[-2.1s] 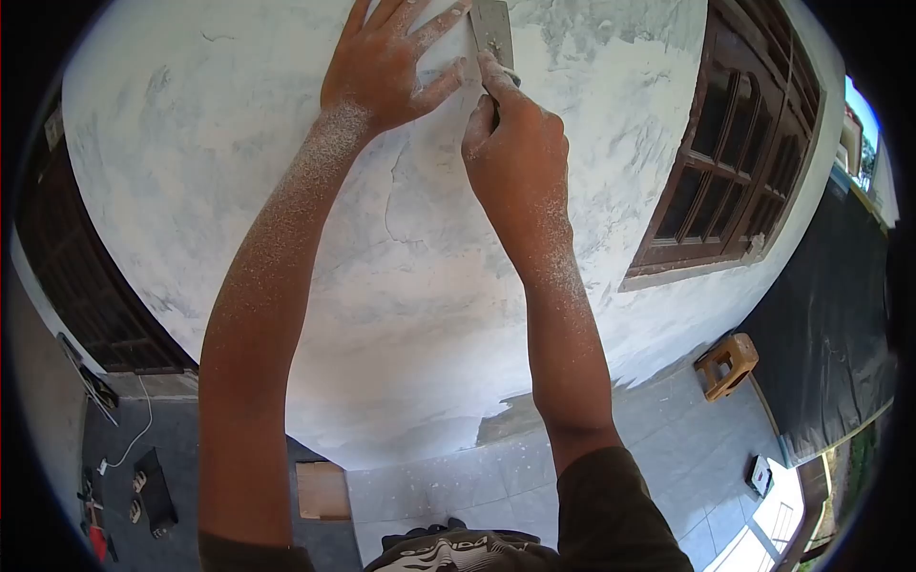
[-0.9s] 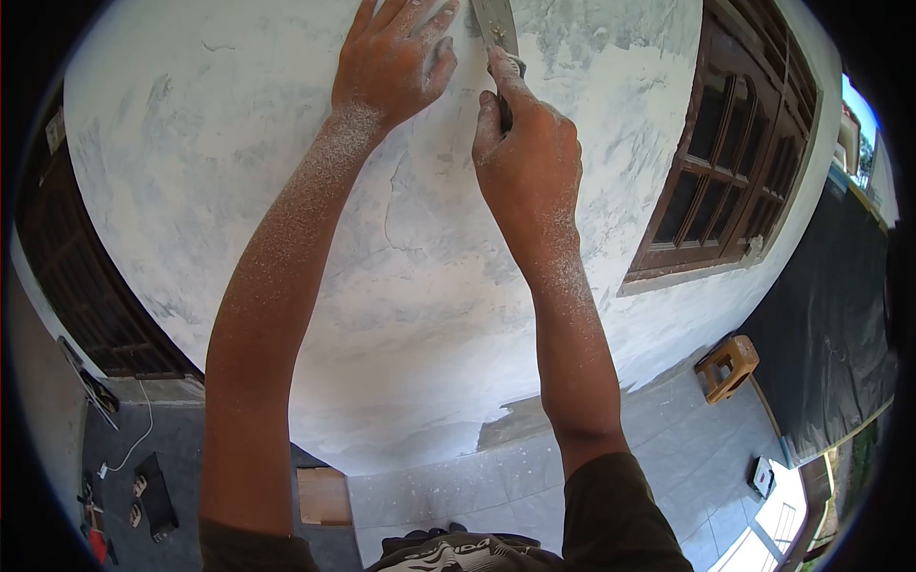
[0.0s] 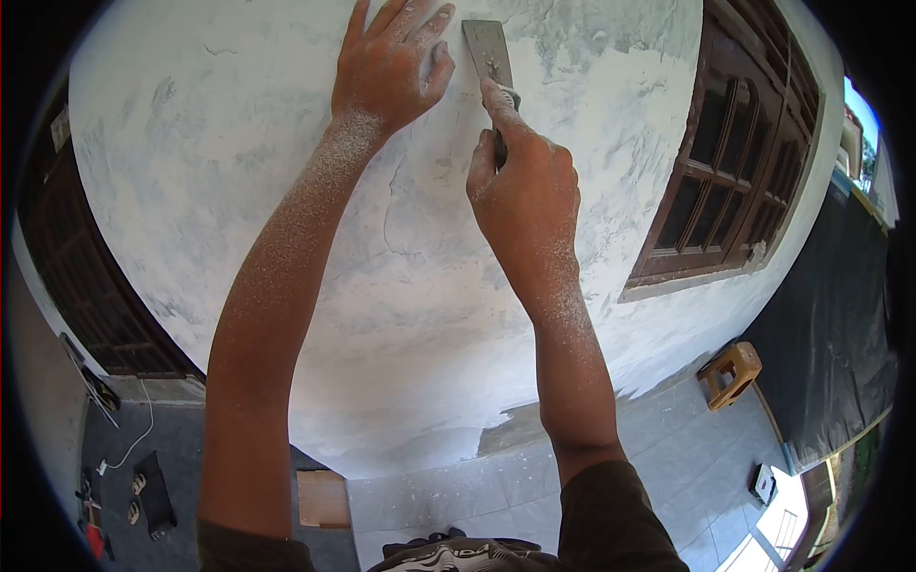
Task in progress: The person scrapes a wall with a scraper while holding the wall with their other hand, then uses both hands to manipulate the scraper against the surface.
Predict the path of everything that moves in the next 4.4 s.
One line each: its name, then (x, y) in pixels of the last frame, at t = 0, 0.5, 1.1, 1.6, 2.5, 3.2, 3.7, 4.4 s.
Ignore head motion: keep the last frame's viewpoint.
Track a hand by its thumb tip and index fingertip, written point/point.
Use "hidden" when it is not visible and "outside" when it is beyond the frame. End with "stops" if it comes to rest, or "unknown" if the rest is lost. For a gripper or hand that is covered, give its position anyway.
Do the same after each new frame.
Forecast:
metal scraper with dark handle: (495, 79) (494, 77) (494, 65) (497, 83) (491, 87) (496, 82) (496, 55) (497, 50)
right hand: (488, 140)/(495, 96) (488, 137)/(493, 95) (490, 124)/(495, 79) (490, 141)/(498, 97) (486, 151)/(491, 107) (492, 144)/(495, 104) (492, 116)/(495, 77) (493, 104)/(495, 69)

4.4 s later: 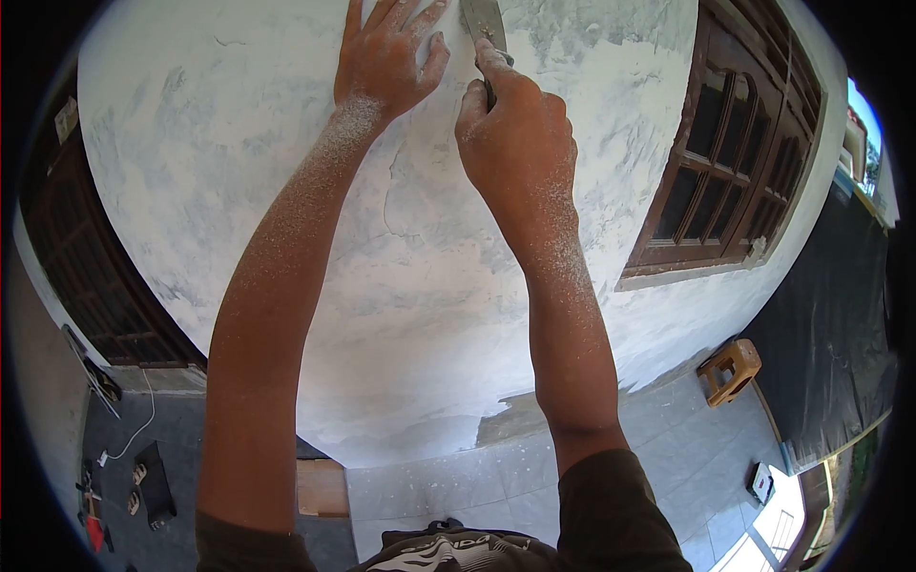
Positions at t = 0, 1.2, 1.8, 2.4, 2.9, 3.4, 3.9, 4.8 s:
metal scraper with dark handle: (491, 41) (487, 65) (487, 67) (488, 42) (489, 53) (486, 40) (490, 54) (489, 71)
right hand: (486, 91)/(489, 59) (484, 108)/(487, 79) (478, 108)/(486, 79) (482, 93)/(488, 64) (486, 97)/(491, 68) (483, 87)/(487, 60) (489, 98)/(492, 66) (484, 118)/(489, 86)

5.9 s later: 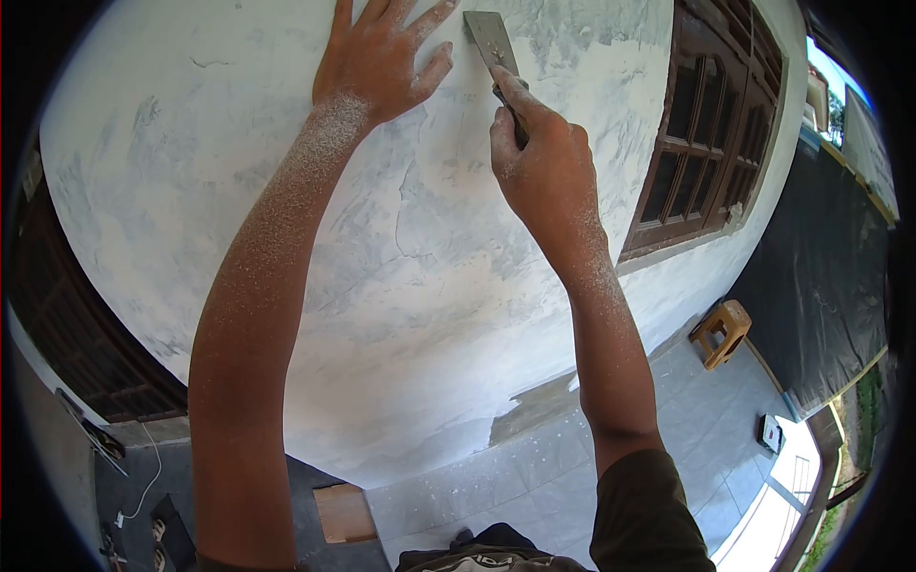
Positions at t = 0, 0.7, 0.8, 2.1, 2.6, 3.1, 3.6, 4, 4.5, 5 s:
metal scraper with dark handle: (502, 67) (503, 58) (502, 38) (501, 33) (499, 59) (498, 34) (501, 50) (503, 29) (505, 56) (502, 22)
right hand: (504, 112)/(503, 76) (506, 110)/(507, 74) (509, 98)/(510, 62) (505, 87)/(506, 54) (502, 101)/(501, 68) (502, 84)/(501, 50) (503, 99)/(502, 67) (506, 77)/(507, 44) (506, 98)/(504, 66) (507, 71)/(507, 40)

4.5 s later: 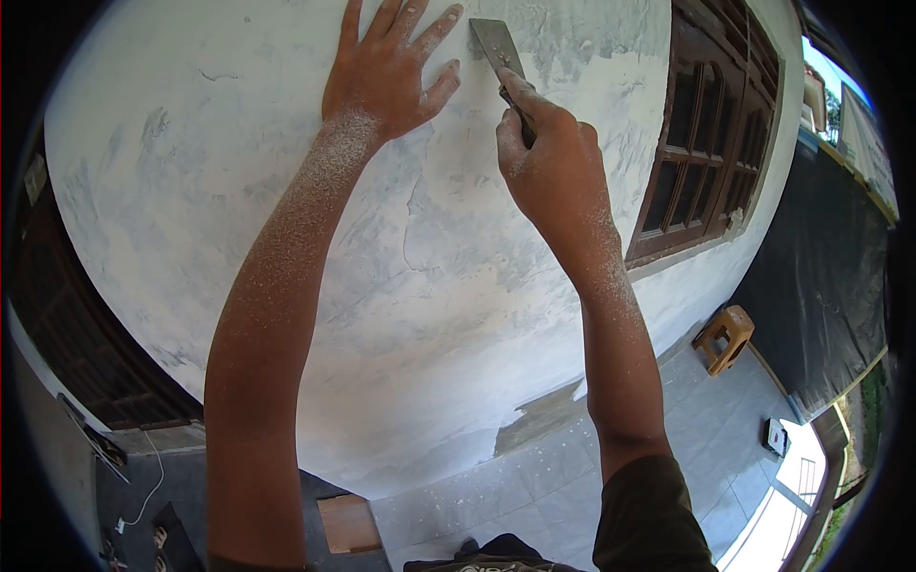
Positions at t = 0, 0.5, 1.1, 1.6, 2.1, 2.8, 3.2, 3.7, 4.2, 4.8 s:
metal scraper with dark handle: (510, 73) (506, 38) (504, 52) (505, 65) (506, 38) (505, 37) (505, 57) (504, 32) (508, 70) (506, 49)
right hand: (511, 115)/(509, 82) (511, 88)/(511, 56) (503, 96)/(506, 64) (505, 109)/(503, 75) (507, 88)/(510, 55) (505, 83)/(506, 50) (506, 103)/(507, 70) (507, 82)/(507, 48) (506, 115)/(509, 83) (506, 91)/(506, 57)

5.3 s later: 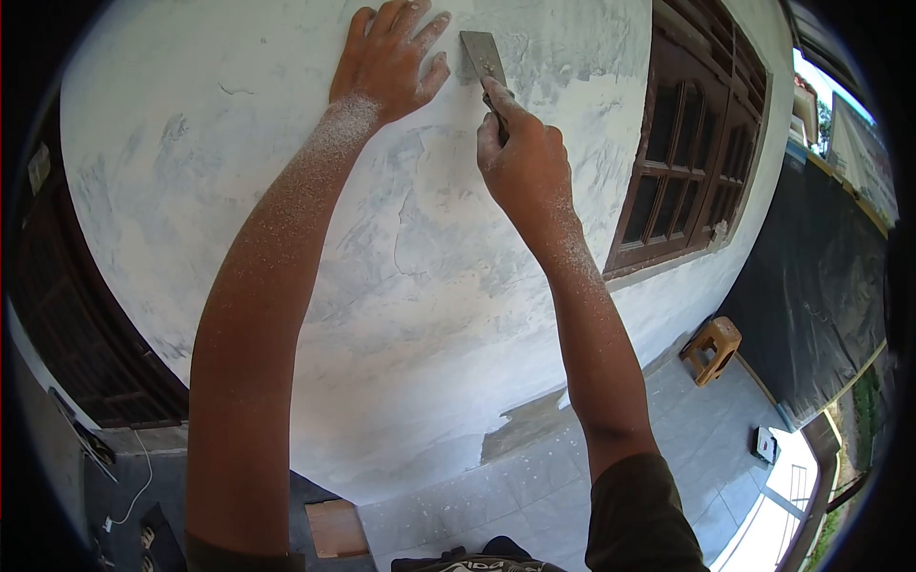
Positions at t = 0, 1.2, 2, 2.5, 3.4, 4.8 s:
metal scraper with dark handle: (492, 80) (488, 88) (488, 59) (484, 83) (486, 85) (487, 62)

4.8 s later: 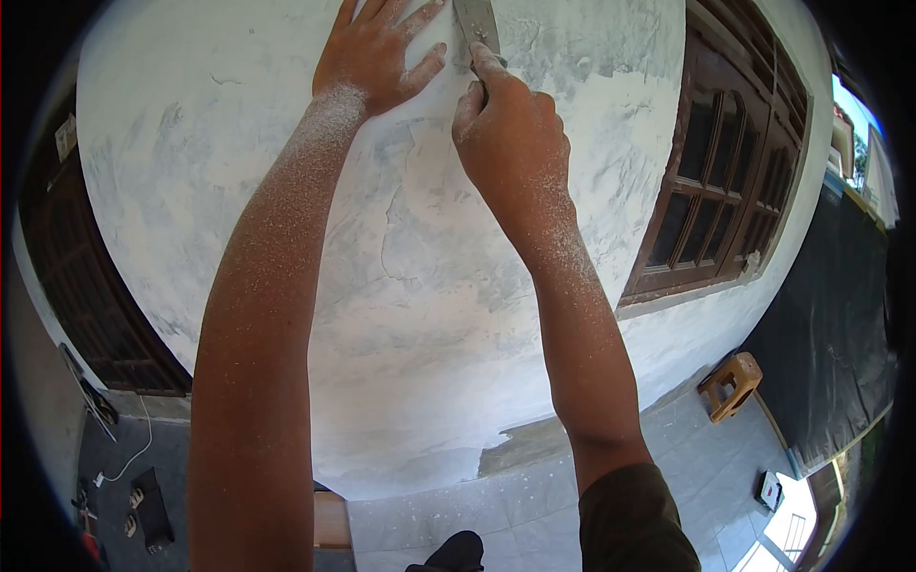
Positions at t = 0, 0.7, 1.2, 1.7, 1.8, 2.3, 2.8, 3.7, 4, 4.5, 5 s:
metal scraper with dark handle: (484, 47) (480, 42) (483, 73) (482, 41) (483, 69) (482, 38) (485, 69) (485, 65) (489, 60) (479, 30) (483, 55)
right hand: (478, 95)/(482, 67) (477, 96)/(479, 63) (482, 120)/(484, 89) (477, 90)/(482, 62) (477, 111)/(482, 83) (476, 89)/(480, 59) (482, 109)/(481, 79) (485, 114)/(484, 85) (486, 106)/(488, 78) (474, 70)/(477, 45) (480, 95)/(482, 69)

